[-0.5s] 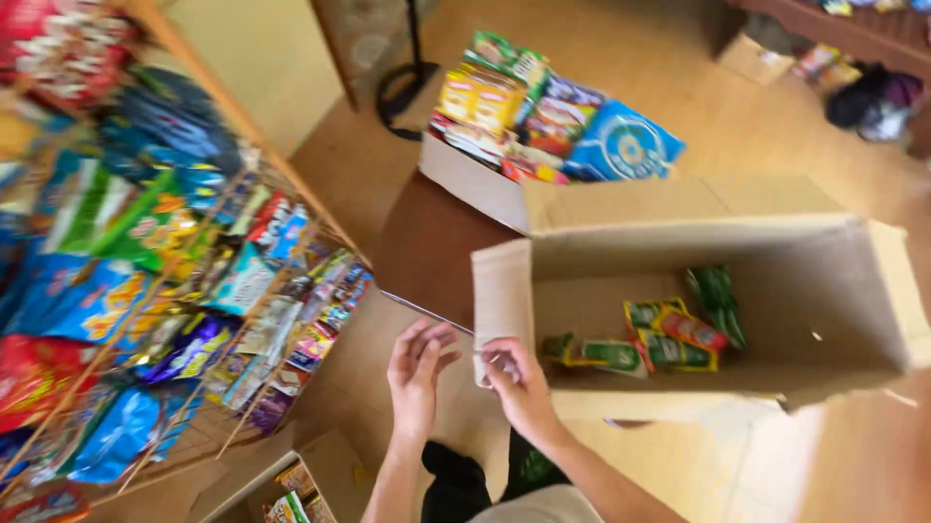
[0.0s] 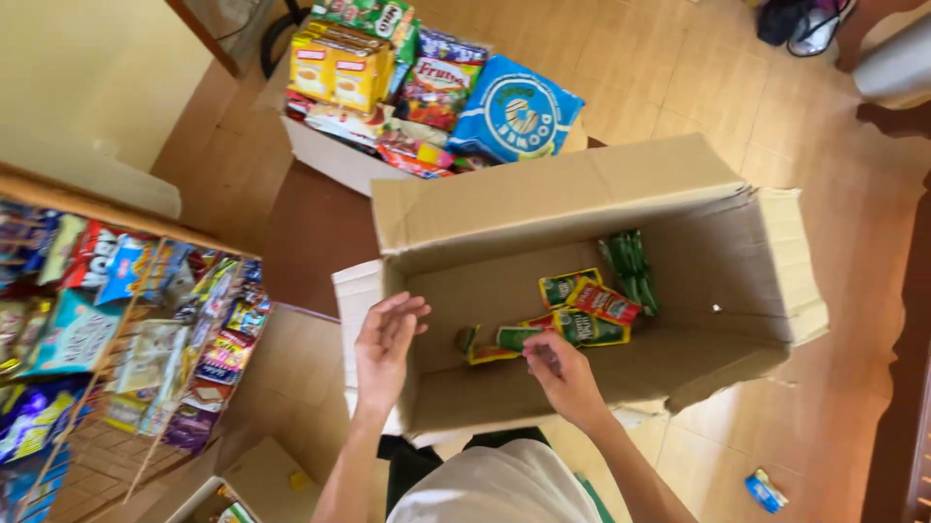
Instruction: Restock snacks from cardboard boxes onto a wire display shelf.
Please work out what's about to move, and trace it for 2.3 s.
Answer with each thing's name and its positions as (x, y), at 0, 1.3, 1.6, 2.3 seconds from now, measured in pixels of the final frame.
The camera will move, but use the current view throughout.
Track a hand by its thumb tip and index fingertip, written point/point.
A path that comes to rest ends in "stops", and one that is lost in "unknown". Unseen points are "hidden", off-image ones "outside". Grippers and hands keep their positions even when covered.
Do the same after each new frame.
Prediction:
large open cardboard box with a few sachets: (570, 291) (608, 297) (606, 294) (556, 211)
left hand: (411, 319)/(406, 296) (471, 239)/(454, 231) (461, 229)/(449, 218) (338, 105)/(330, 83)
right hand: (535, 354)/(532, 342) (523, 347)/(512, 333) (494, 293)/(483, 283) (400, 104)/(400, 106)

